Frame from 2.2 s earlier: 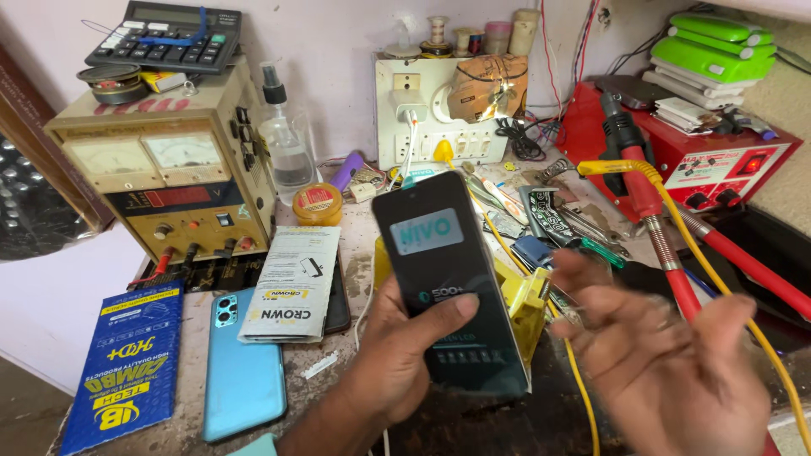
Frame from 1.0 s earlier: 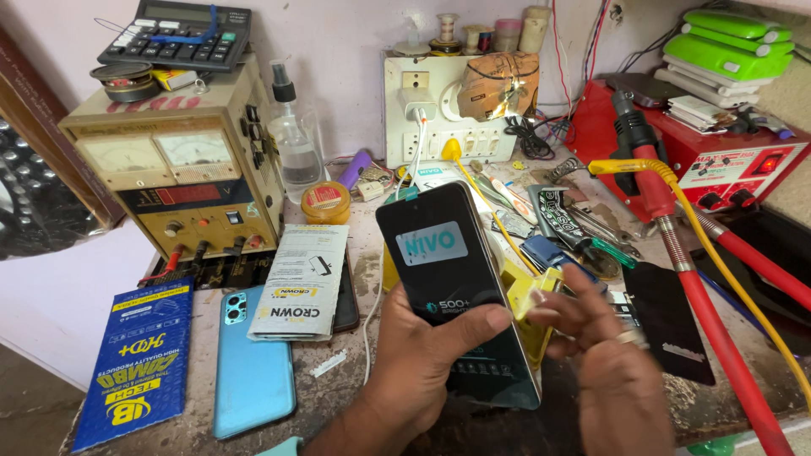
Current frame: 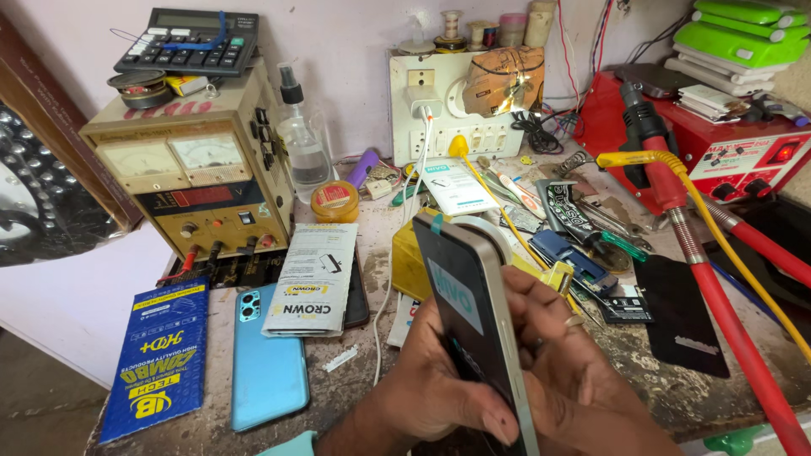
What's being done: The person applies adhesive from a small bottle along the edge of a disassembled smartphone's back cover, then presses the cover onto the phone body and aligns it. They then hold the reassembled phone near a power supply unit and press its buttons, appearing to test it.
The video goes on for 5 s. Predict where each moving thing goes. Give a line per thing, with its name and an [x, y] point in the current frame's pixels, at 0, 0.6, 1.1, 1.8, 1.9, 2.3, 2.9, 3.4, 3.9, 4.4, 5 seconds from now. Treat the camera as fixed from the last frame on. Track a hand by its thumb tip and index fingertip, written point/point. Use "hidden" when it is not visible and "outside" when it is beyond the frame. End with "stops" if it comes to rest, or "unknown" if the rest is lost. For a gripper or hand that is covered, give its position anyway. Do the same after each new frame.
smartphone with NIVO screen film and cream back: [476, 329] [463, 300] [468, 288] [471, 288] [473, 287] [486, 303] [494, 325] [483, 337] [476, 349] [489, 360] [473, 368]
left hand: [518, 432]/[519, 307] [508, 332]/[494, 285] [506, 297]/[493, 268] [506, 294]/[493, 266] [501, 287]/[492, 264] [493, 286]/[495, 267] [495, 285]/[494, 263] [491, 285]/[484, 271] [503, 297]/[496, 278] [512, 342]/[510, 312] [467, 395]/[487, 367]
right hand: [525, 385]/[505, 296] [568, 266]/[553, 261] [537, 248]/[545, 267] [567, 296]/[576, 315] [570, 300]/[578, 319] [646, 283]/[603, 297] [675, 279]/[524, 253] [627, 332]/[513, 272] [615, 338]/[599, 246] [551, 308]/[543, 317] [504, 361]/[506, 281]

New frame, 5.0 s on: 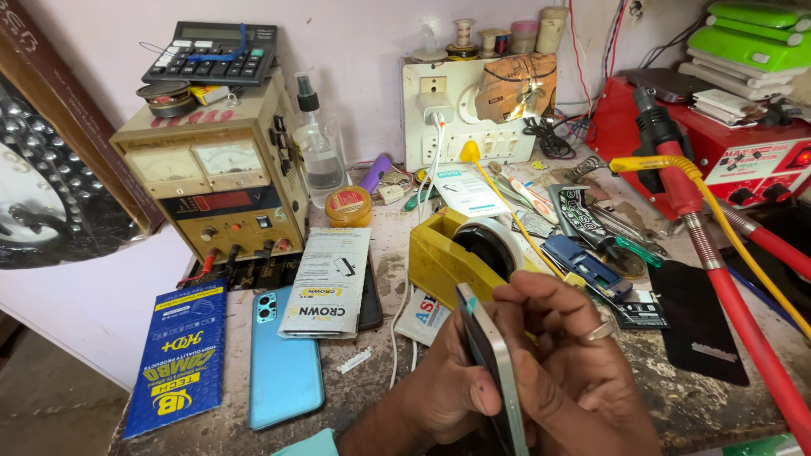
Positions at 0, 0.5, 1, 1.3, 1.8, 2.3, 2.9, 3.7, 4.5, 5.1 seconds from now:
smartphone with NIVO screen film and cream back: [490, 370] [510, 379] [489, 337] [480, 326] [483, 322] [500, 339] [510, 346] [515, 343] [563, 380] [512, 409]
left hand: [485, 396]/[504, 370] [524, 375]/[535, 318] [511, 304]/[516, 287] [497, 287]/[496, 271] [498, 280]/[496, 264] [525, 300]/[518, 277] [545, 315]/[540, 283] [567, 330]/[545, 310] [615, 411]/[589, 378] outside
right hand: [521, 363]/[523, 284] [567, 325]/[535, 282] [538, 260]/[549, 280] [556, 264]/[556, 283] [572, 306]/[584, 325] [581, 317]/[571, 326] [675, 270]/[590, 286] [655, 281]/[587, 277] [634, 352]/[627, 350] outside/[582, 325]

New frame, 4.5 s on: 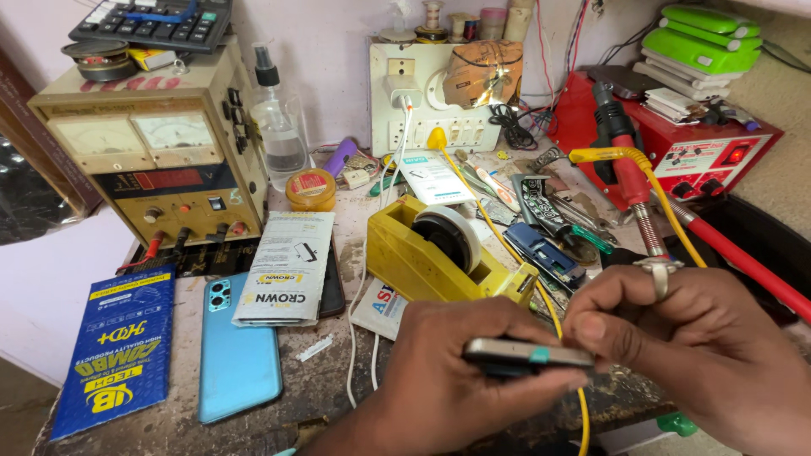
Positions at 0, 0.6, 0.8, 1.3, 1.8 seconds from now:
smartphone with NIVO screen film and cream back: [522, 357] [474, 386] [455, 378] [513, 387] [457, 343]
left hand: [570, 383]/[548, 353] outside/[536, 453] outside/[529, 444] [624, 398]/[520, 355] [448, 327]/[468, 270]
right hand: [588, 329]/[581, 328] [585, 431]/[541, 305] [552, 386]/[533, 299] [529, 384]/[513, 319] [491, 345]/[464, 313]

